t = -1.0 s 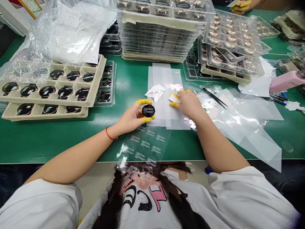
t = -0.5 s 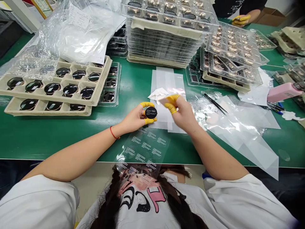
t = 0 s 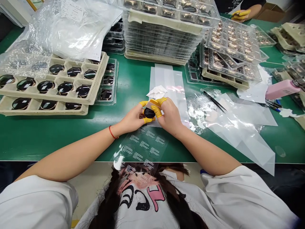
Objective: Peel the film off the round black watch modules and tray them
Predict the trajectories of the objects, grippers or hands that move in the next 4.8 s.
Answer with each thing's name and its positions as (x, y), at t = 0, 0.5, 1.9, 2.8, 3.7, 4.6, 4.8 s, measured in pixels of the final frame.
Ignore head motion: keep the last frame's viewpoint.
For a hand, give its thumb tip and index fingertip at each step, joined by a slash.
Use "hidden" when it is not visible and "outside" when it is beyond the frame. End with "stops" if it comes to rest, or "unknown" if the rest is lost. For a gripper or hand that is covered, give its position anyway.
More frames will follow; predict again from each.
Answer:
round black watch module: (149, 113) (150, 112) (150, 112) (150, 113) (150, 105) outside outside
small white and yellow scraper card: (152, 104) (151, 110) (150, 118) (151, 100) (166, 99) (175, 99) (175, 99)
left hand: (155, 120)/(153, 107) (155, 121)/(154, 107) (153, 121)/(152, 107) (157, 122)/(154, 107) (157, 114)/(150, 98) (147, 99)/(144, 92) (145, 96)/(143, 91)
right hand: (156, 106)/(155, 109) (158, 111)/(151, 112) (156, 118)/(152, 117) (158, 106)/(153, 106) (165, 100)/(162, 102) (165, 1)/outside outside

